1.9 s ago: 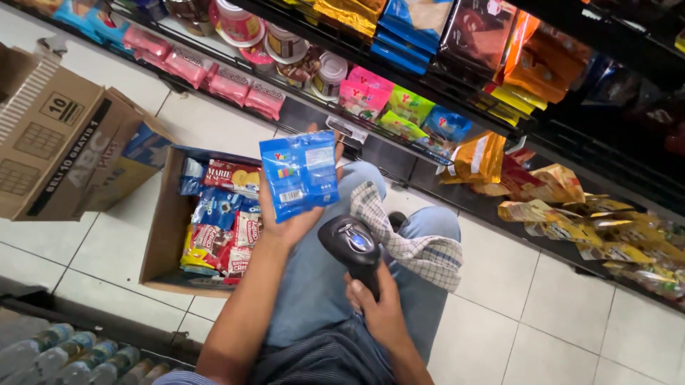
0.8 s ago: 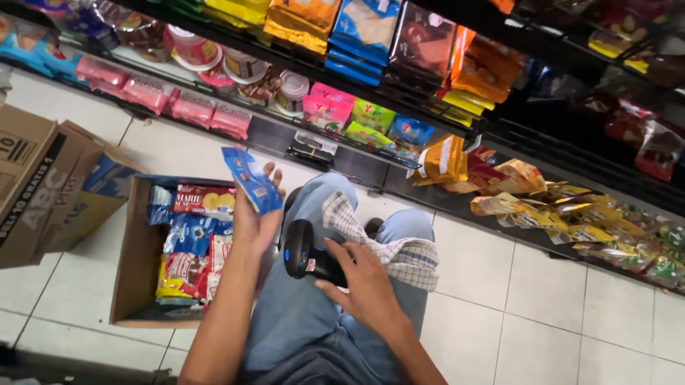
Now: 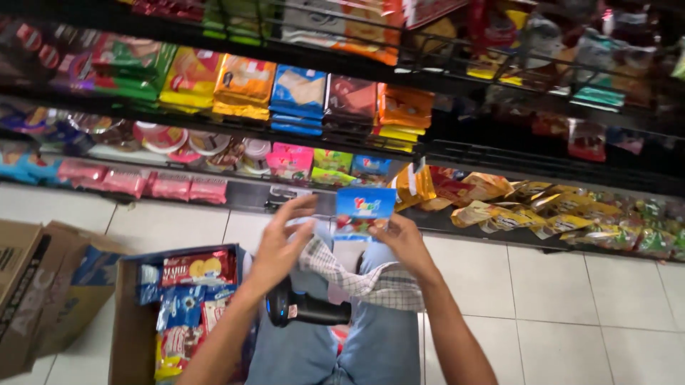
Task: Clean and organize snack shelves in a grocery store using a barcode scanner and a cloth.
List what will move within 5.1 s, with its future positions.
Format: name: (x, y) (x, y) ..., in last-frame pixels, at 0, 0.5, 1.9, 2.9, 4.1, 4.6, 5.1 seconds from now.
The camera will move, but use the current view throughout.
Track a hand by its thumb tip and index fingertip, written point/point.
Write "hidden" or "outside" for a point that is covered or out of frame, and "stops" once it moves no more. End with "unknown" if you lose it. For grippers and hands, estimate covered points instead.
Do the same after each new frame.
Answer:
blue candy packet: (364, 212) (387, 173) (372, 168) (327, 150) stops
white checkered cloth: (364, 283) (364, 283) (364, 283) (366, 251) (361, 247) (339, 253) (373, 229)
blue cardboard box of snacks: (180, 315) (180, 315) (180, 315) (163, 291) (159, 292) (151, 293) (165, 293)
left hand: (312, 223)/(312, 199) (236, 269)/(239, 263) (219, 298)/(220, 294) (136, 322)/(125, 318) (173, 329)/(175, 338) (236, 278)/(219, 268) (235, 276)/(235, 282)
right hand: (371, 231)/(369, 222) (395, 182)/(397, 175) (378, 177)/(390, 170) (377, 227)/(372, 218) (367, 221)/(364, 217) (352, 257)/(349, 236) (372, 249)/(376, 245)

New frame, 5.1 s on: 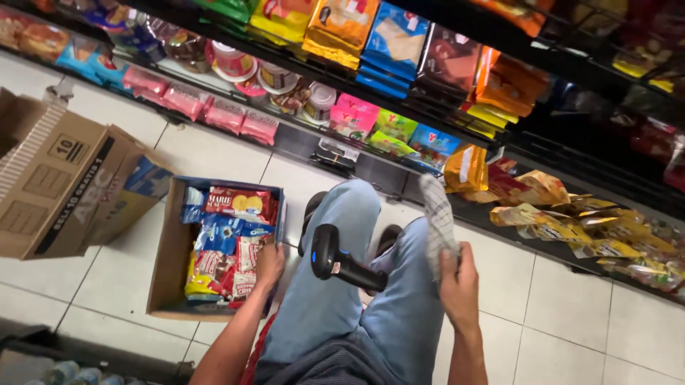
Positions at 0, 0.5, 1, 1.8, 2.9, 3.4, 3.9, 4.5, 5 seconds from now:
black barcode scanner: (339, 263) (331, 257) (323, 158) (361, 234) (401, 282) (434, 284) (477, 282) (540, 296) (462, 243)
white checkered cloth: (440, 225) (411, 272) (353, 147) (368, 228) (371, 250) (403, 249) (446, 249) (506, 264) (437, 218)
blue cardboard box of snacks: (219, 248) (219, 245) (244, 256) (308, 283) (330, 278) stops
red Bintang crate: (260, 344) (260, 344) (260, 344) (260, 344) (414, 336) (419, 331) (436, 326) (465, 331) (429, 322)
left hand: (281, 242)/(279, 248) (280, 235)/(277, 240) (302, 244)/(295, 234) (353, 267)/(343, 260) (402, 353)/(386, 384) (425, 347)/(402, 373) (454, 344)/(430, 358) (499, 343)/(475, 345) (445, 316)/(422, 324)
right hand: (449, 249)/(450, 245) (344, 288)/(359, 254) (340, 181)/(339, 150) (378, 251)/(378, 244) (423, 286)/(409, 271) (454, 288)/(440, 275) (496, 291)/(485, 277) (557, 308)/(542, 290) (483, 257)/(471, 242)

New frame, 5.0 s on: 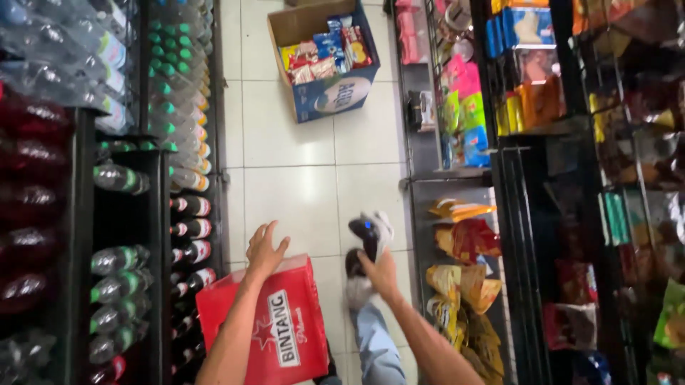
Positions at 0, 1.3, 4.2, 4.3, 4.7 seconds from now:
black barcode scanner: (366, 234) (327, 112) (391, 210) (355, 213) (307, 238)
white checkered cloth: (380, 235) (342, 91) (411, 229) (372, 227) (312, 265)
blue cardboard box of snacks: (323, 59) (323, 59) hidden (235, 232) (227, 234)
left hand: (287, 241)/(273, 221) (274, 135)/(264, 118) unknown
right hand: (360, 255)/(371, 243) (343, 121)/(339, 101) (385, 233)/(393, 221) (353, 233)/(361, 224) (300, 256)/(313, 243)

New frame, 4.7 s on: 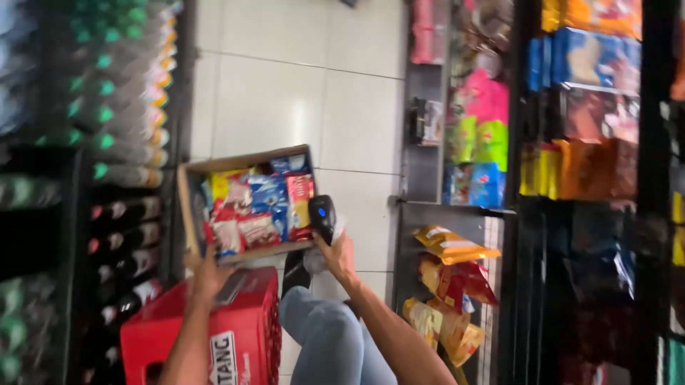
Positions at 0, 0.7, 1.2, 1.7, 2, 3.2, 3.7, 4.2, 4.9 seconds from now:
black barcode scanner: (322, 218) (257, 257) (296, 298) (305, 345) (304, 356) (317, 211) (333, 215) outside outside
white checkered cloth: (324, 246) (282, 268) (301, 300) (314, 358) outside (311, 235) (345, 224) (447, 362) outside
blue cardboard box of snacks: (253, 205) (218, 201) stops
red Bintang crate: (203, 332) (200, 331) (232, 318) (248, 307) (251, 315) (215, 332) stops
left hand: (237, 269)/(213, 242) (180, 269)/(132, 286) (195, 303)/(179, 310) (204, 363)/(194, 371) (209, 369)/(191, 373) (212, 353)/(229, 290) unknown
right hand: (315, 236)/(327, 224) (260, 275)/(270, 271) (296, 310)/(306, 302) (299, 355)/(309, 352) (298, 369)/(301, 356) (311, 226)/(320, 226) (326, 229)/(337, 223) (421, 361)/(447, 349) outside

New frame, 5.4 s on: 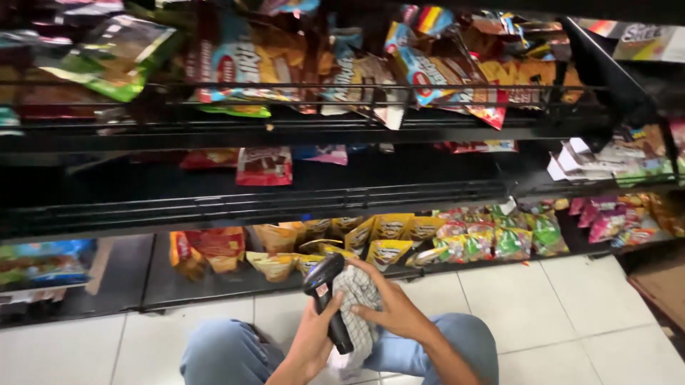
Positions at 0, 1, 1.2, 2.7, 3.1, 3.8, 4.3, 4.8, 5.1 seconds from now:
black barcode scanner: (327, 296) (285, 307) (142, 368) outside outside hidden hidden hidden hidden
white checkered cloth: (358, 305) (445, 221) (424, 245) (342, 302) (342, 294) (379, 275) (420, 288) (545, 297) (523, 243)
black wire shelf rail: (289, 203) (289, 203) (289, 203) (289, 203) (289, 203) (289, 203) (263, 218) (284, 282) (261, 294)
left hand: (338, 295)/(340, 286) (268, 326)/(271, 292) outside/(140, 373) outside outside (282, 239)/(274, 203) (293, 214)/(291, 207) (292, 279)/(303, 265) (290, 294)/(302, 284)
right hand: (352, 313)/(354, 260) (458, 220)/(464, 188) (438, 236)/(444, 203) (352, 297)/(344, 268) (353, 291)/(344, 262) (389, 278)/(382, 248) (429, 287)/(433, 257) (554, 301)/(589, 289) (512, 253)/(541, 224)

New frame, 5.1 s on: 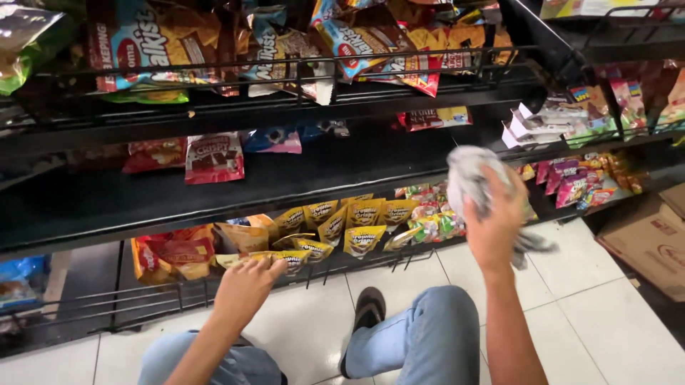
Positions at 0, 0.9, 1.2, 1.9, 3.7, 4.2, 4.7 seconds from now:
white checkered cloth: (476, 187) (416, 173) (352, 184) (357, 181) (388, 200) (374, 175) (424, 183)
black wire shelf rail: (241, 283) (214, 312) (227, 312) (229, 321) hidden hidden (304, 330)
left hand: (267, 276)/(277, 265) (282, 306)/(282, 305) (280, 308)/(280, 306) (277, 313)/(272, 308) unknown
right hand: (469, 199)/(490, 166) (388, 164)/(396, 153) (360, 186)/(363, 164) (361, 185)/(372, 174) (406, 185)/(420, 167) (371, 198)/(375, 167) (417, 200)/(428, 173)

